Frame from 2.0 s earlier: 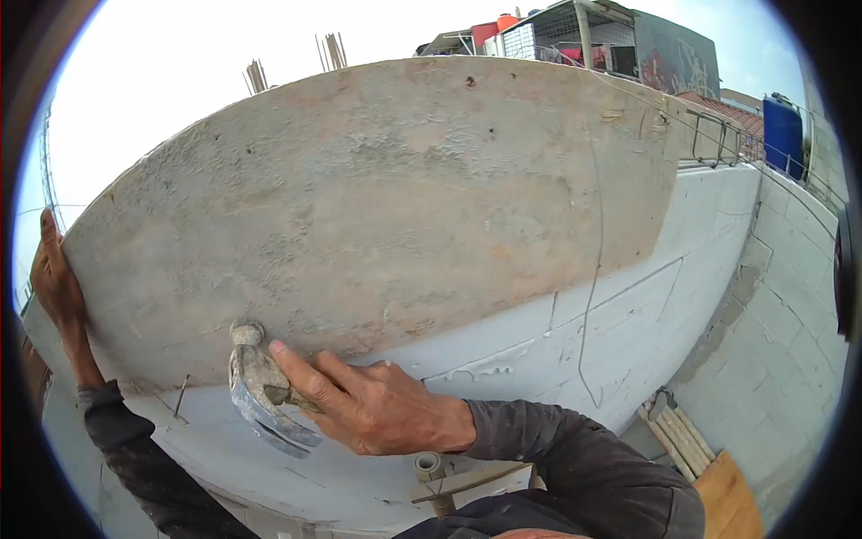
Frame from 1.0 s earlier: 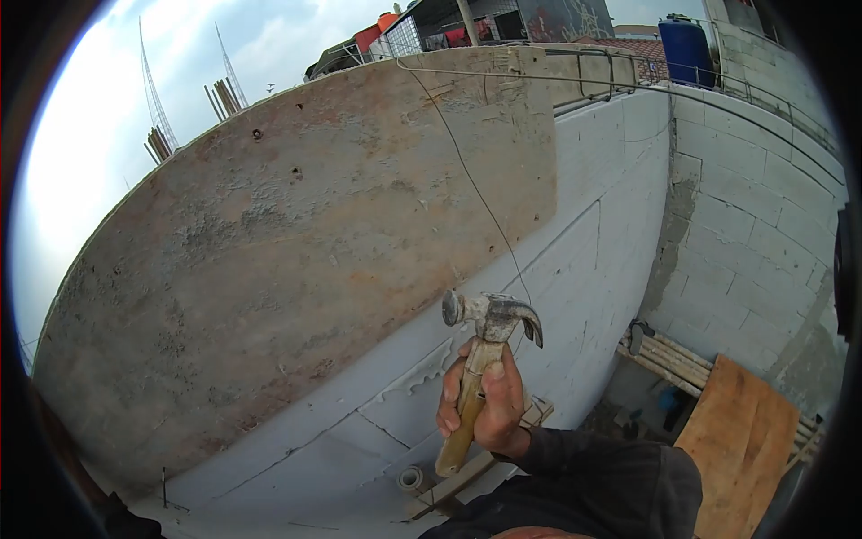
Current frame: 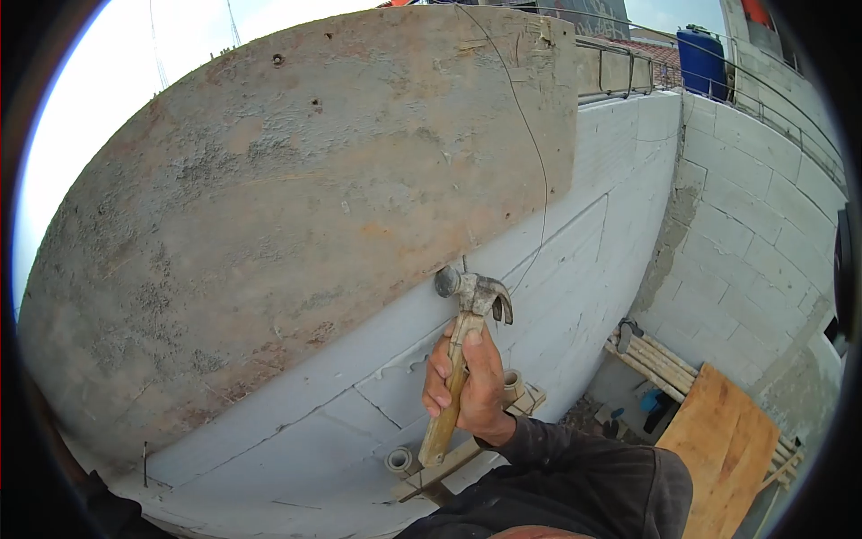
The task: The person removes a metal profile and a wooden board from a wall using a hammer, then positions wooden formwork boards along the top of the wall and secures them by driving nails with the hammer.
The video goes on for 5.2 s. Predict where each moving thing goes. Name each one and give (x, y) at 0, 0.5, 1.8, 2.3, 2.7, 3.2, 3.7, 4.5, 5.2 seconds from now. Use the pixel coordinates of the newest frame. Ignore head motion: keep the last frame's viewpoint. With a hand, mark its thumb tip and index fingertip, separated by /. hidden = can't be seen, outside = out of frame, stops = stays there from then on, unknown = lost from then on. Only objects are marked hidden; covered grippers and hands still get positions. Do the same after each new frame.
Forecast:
claw hammer with wooden handle: (465, 334) (460, 343) (303, 422) (275, 492) (240, 532) outside outside (180, 525) (208, 530)
right hand: (480, 328)/(452, 330) (461, 346)/(445, 341) (308, 447)/(285, 407) (281, 502)/(264, 498) unknown

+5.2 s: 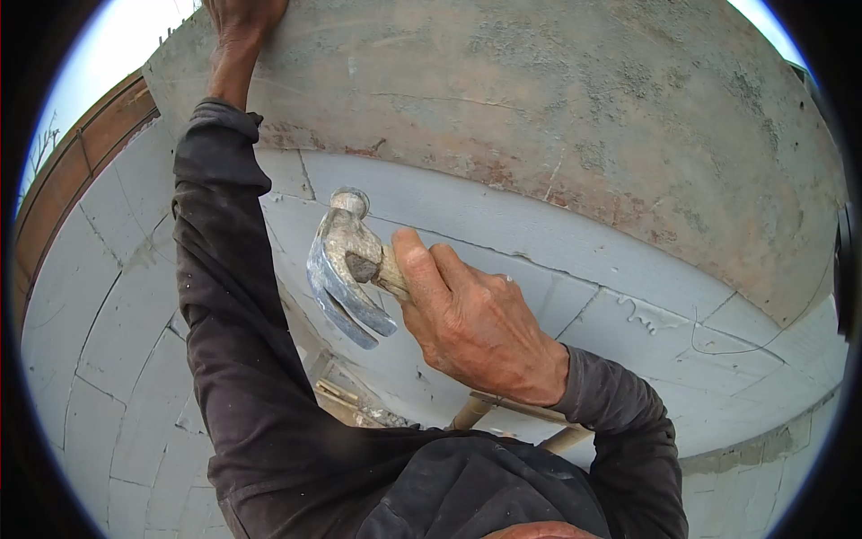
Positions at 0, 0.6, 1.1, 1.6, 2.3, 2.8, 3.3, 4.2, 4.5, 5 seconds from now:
claw hammer with wooden handle: (370, 267) (514, 263) (440, 328) (424, 330) (408, 349) (408, 344) (403, 360) (408, 351) (407, 353) (417, 344)
left hand: outside (275, 277)/(263, 265) (411, 459)/(408, 458) (404, 483)/(403, 466) (421, 438)/(417, 440) (418, 440)/(411, 447) (428, 448)/(428, 439) (425, 469)/(429, 452) (410, 472)/(406, 462) (280, 373)/(281, 365)
right hand: (425, 286)/(414, 231) (481, 305)/(484, 259) (430, 351)/(428, 341) (417, 353)/(415, 336) (413, 368)/(406, 356) (414, 360)/(406, 344) (411, 377)/(398, 355) (414, 366)/(401, 342) (414, 368)/(400, 343) (421, 353)/(397, 341)

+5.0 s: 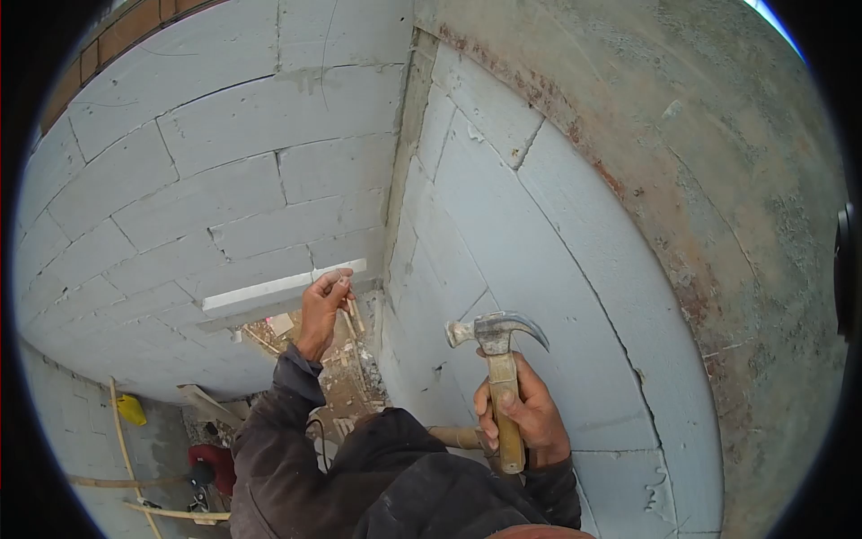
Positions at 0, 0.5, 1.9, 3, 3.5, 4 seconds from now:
claw hammer with wooden handle: (502, 371) (496, 314) (370, 32) (402, 33) (400, 26) (390, 18)
steel nail: (353, 274) (390, 139) (430, 28) (438, 27) stops
left hand: (346, 277)/(352, 271) (373, 144)/(370, 143) (435, 20)/(437, 18) (427, 29)/(418, 24) (423, 29)/(410, 23) (420, 39)/(412, 27)
right hand: (503, 385)/(484, 351) (499, 368)/(488, 320) (411, 93)/(408, 40) (437, 86)/(421, 34) (427, 61)/(417, 13) (426, 72)/(420, 23)

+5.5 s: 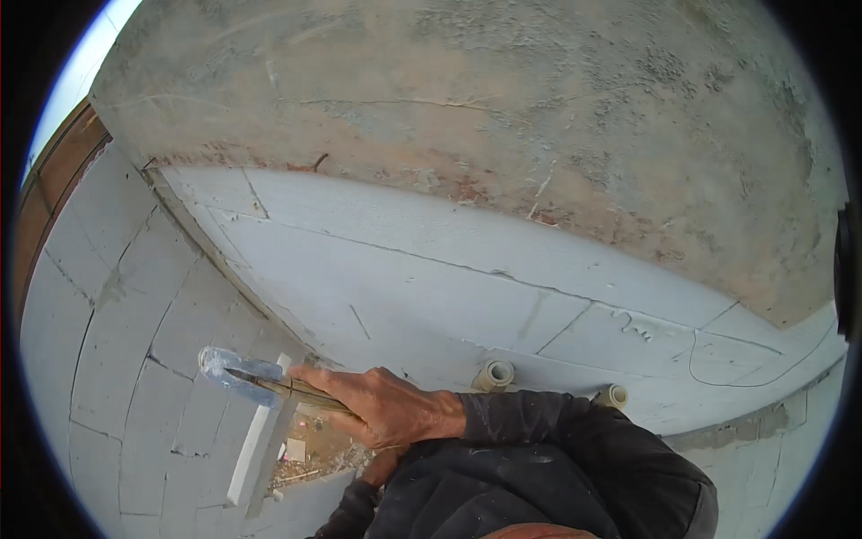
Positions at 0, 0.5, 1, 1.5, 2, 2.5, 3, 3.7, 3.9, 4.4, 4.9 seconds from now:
claw hammer with wooden handle: (276, 383) (418, 366) (463, 345) (557, 334) (598, 312) (606, 321) (672, 359) (706, 398) (714, 400) (726, 428) (718, 449)
steel nail: hidden hidden hidden hidden hidden hidden (434, 317) (667, 337) (713, 345) (739, 310) (742, 309)
right hand: (325, 414)/(295, 363) (451, 409)/(438, 350) (474, 396)/(479, 330) (527, 370)/(527, 328) (544, 354)/(545, 303) (551, 357)/(549, 309) (600, 380)/(617, 322) (675, 388)/(693, 361) (690, 409)/(701, 377) (699, 418)/(717, 390) (698, 414)/(719, 398)

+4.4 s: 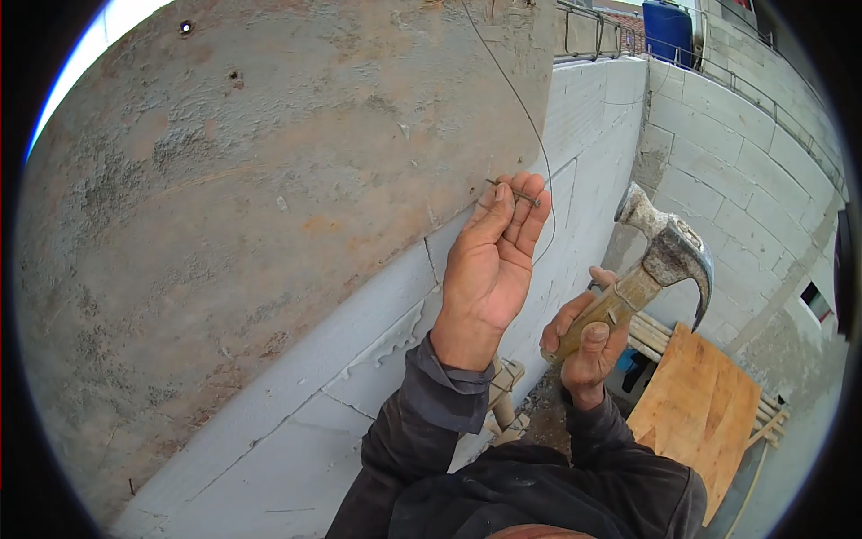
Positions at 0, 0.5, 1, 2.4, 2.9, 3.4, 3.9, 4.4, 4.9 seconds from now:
claw hammer with wooden handle: (644, 283) (659, 305) (622, 282) (511, 270) (543, 293) (485, 286) (546, 292) (653, 311) (687, 369)
steel nail: (512, 193) (517, 186) (486, 190) stops
left hand: (501, 187)/(509, 174) (502, 180)/(510, 169) (495, 252)/(489, 218) (191, 77)/(111, 75) (189, 61)/(129, 108) (213, 43)/(147, 25) (304, 20)/(240, 50) (292, 8)/(221, 21) (290, 11)/(215, 27)
right hand: (600, 321)/(592, 265) (596, 316)/(602, 269) (583, 321)/(577, 277) (515, 299)/(481, 306) (530, 327)/(506, 323) (481, 319)/(452, 324) (519, 335)/(508, 318) (557, 314)/(564, 292) (595, 338)/(603, 302)

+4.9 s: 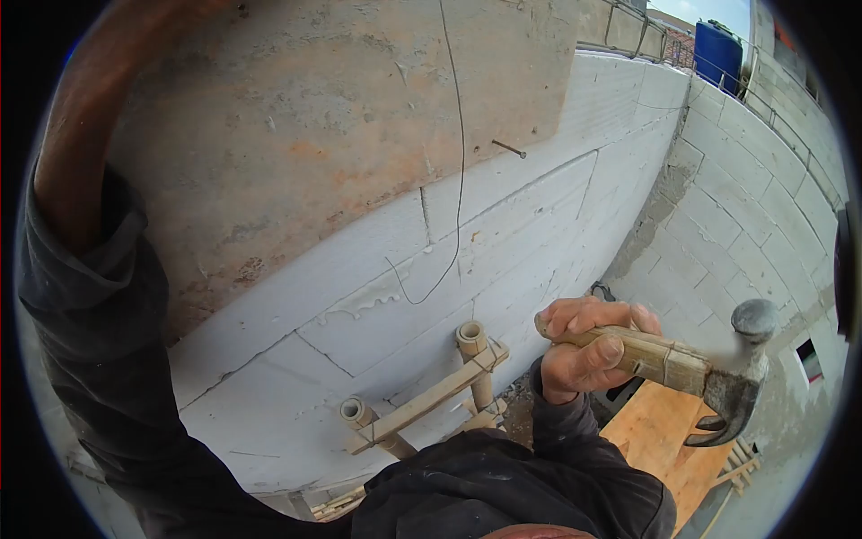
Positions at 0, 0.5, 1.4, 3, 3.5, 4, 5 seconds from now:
claw hammer with wooden handle: (687, 371) (602, 269) (678, 184) hidden hidden hidden outside
right hand: (600, 317)/(613, 283) (541, 270)/(558, 247) (617, 197)/(621, 169) unknown

